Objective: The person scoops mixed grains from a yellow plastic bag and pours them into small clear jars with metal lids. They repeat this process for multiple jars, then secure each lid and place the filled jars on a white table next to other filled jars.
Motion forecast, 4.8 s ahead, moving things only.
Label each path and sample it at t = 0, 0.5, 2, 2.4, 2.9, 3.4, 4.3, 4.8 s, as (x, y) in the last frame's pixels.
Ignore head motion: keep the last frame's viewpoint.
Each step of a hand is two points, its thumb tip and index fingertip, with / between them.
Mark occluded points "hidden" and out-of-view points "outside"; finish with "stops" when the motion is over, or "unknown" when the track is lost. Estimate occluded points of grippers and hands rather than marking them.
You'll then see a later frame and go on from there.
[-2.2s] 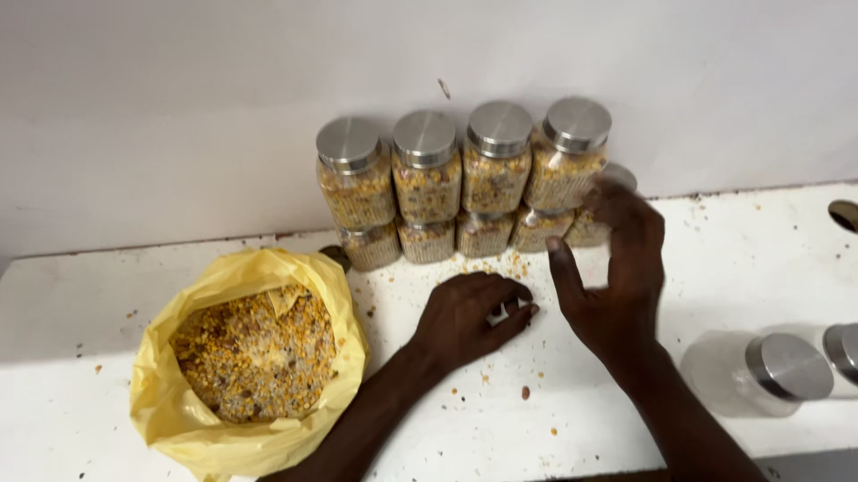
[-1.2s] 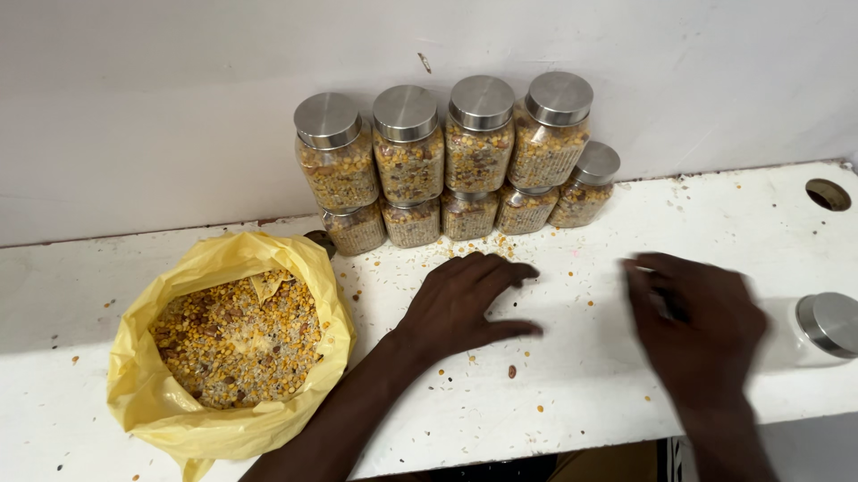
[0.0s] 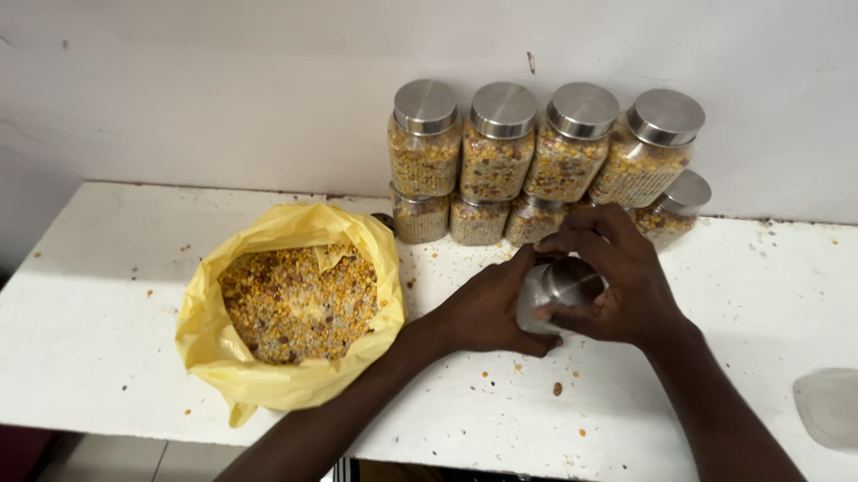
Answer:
small clear jar: (547, 297) (542, 299) (539, 275) (539, 275) (544, 268) (539, 272) (537, 276) (541, 280)
round metal jar lid: (574, 281) (566, 283) hidden (608, 328) stops
left hand: (554, 354)/(548, 249) (549, 354)/(542, 261) (549, 325)/(524, 239) (555, 315)/(524, 232) (555, 317)/(526, 234) (554, 316)/(527, 236) (550, 323)/(527, 240) (553, 326)/(531, 244)
right hand: (535, 310)/(550, 246) (545, 318)/(548, 256) (521, 285)/(536, 281) (358, 286)/(357, 251) (371, 252)/(382, 191) (237, 418)/(250, 370) (236, 335)/(252, 300) (236, 296)/(265, 311)

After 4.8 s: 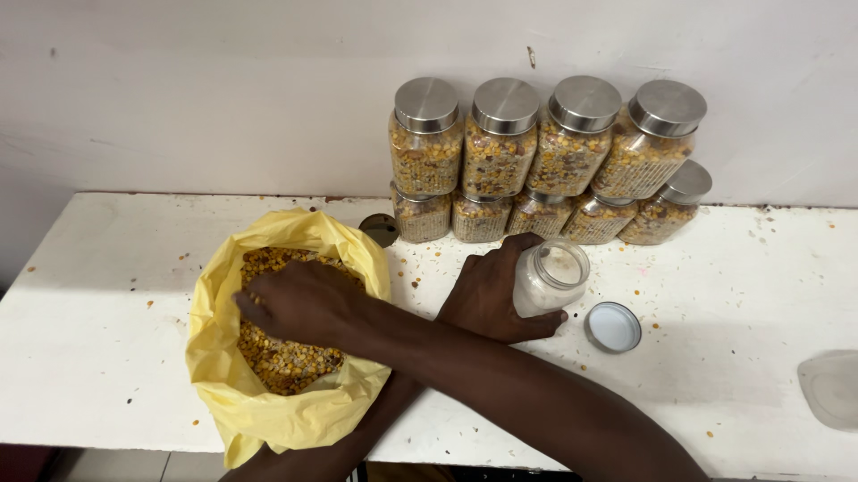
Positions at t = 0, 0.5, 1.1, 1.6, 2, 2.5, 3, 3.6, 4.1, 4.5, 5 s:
small clear jar: (550, 278) (554, 260) (548, 274) stops
right hand: (238, 303)/(267, 316) (378, 168)/(386, 206) (683, 97)/(669, 124) (682, 103)/(664, 128) (697, 95)/(676, 124) (705, 93)/(682, 121) (699, 95)/(684, 123) (704, 100)/(687, 122) (695, 111)/(677, 114) (701, 116)/(678, 119) (740, 92)/(685, 138)

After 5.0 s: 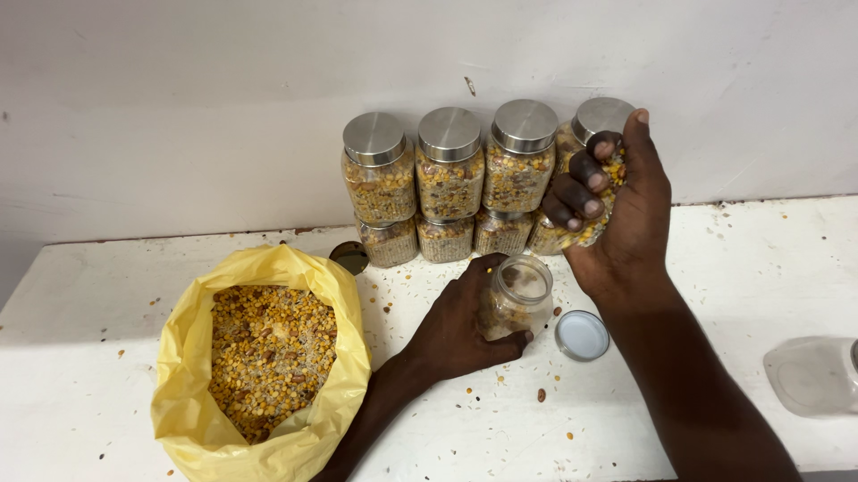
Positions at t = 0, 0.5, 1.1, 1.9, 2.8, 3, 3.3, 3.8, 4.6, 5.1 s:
small clear jar: (515, 297) (516, 297) (517, 296) (516, 296) (513, 294) (511, 292) (510, 293) (525, 274) (517, 296) (517, 296)
right hand: (651, 114)/(609, 159) (612, 132)/(601, 170) (618, 137)/(600, 174) (603, 154)/(588, 189) (578, 172)/(571, 208) (580, 175)/(568, 208) (567, 179)/(556, 211) (421, 184)/(447, 223) (240, 424)/(247, 403) (215, 309)/(252, 348)

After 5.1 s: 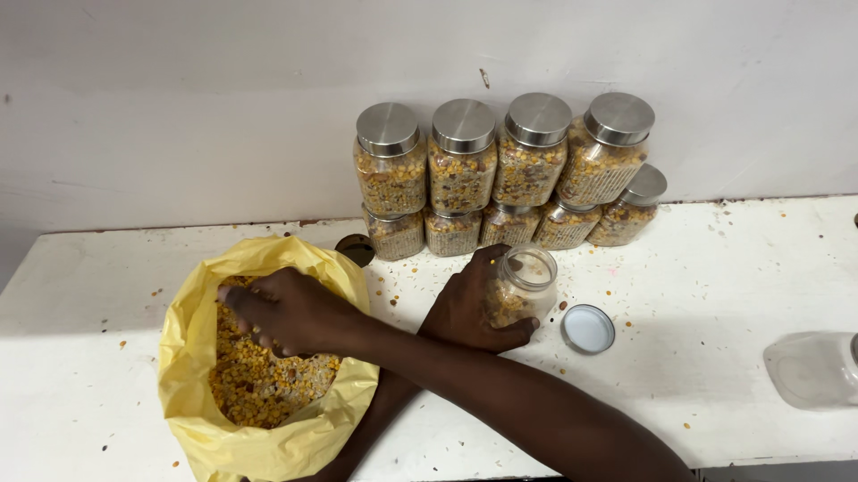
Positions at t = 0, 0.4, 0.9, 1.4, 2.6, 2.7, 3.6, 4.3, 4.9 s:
right hand: (220, 296)/(256, 336) (403, 185)/(411, 221) (610, 142)/(594, 168) (624, 145)/(602, 173) (596, 166)/(582, 204) (592, 168)/(581, 208) (236, 316)/(229, 331) (223, 360)/(225, 329) (236, 425)/(238, 397)

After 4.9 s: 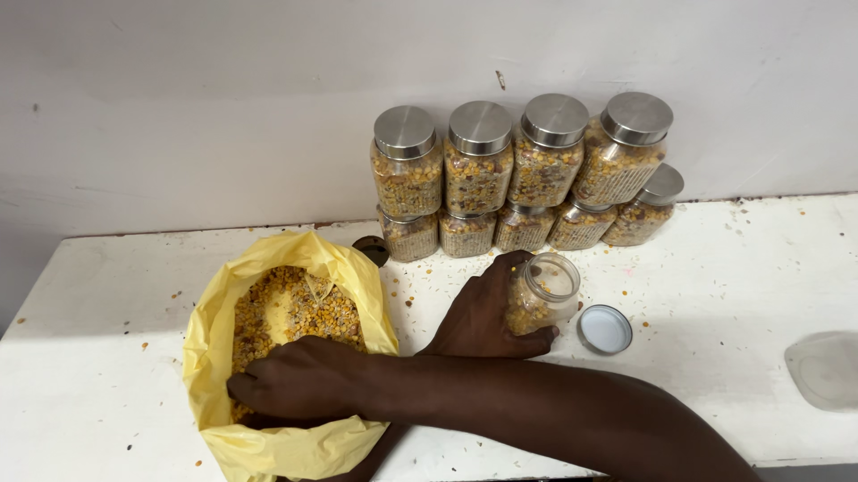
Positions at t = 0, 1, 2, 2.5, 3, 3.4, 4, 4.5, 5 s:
right hand: (255, 422)/(258, 394) (335, 241)/(343, 273) (656, 175)/(644, 192) (647, 165)/(626, 184) (635, 163)/(609, 209) (591, 164)/(583, 222) (286, 345)/(314, 310) (292, 381)/(308, 370) (257, 289)/(266, 317)

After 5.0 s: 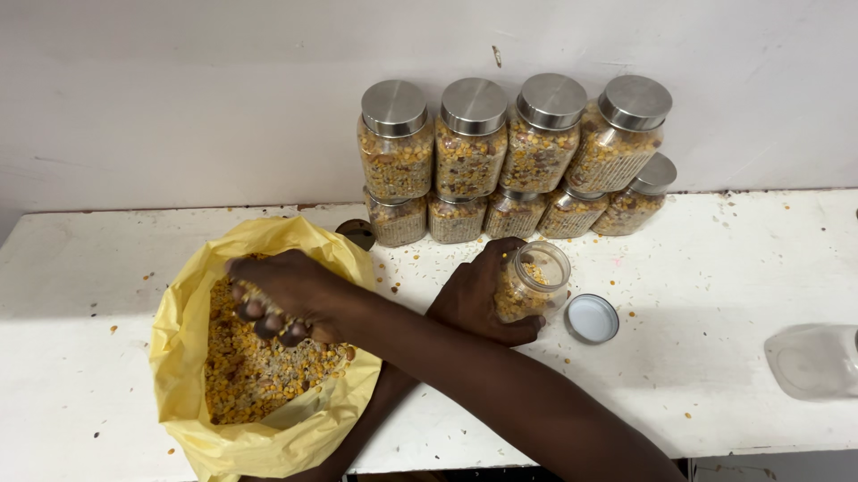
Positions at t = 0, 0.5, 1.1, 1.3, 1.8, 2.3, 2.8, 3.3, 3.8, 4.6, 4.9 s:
right hand: (232, 270)/(242, 299) (393, 176)/(400, 204) (634, 158)/(629, 177) (634, 156)/(625, 175) (638, 151)/(621, 168) (640, 143)/(616, 193) (564, 177)/(564, 232) (384, 180)/(405, 211) (203, 359)/(214, 313) (265, 403)/(267, 384) (233, 396)/(280, 390)

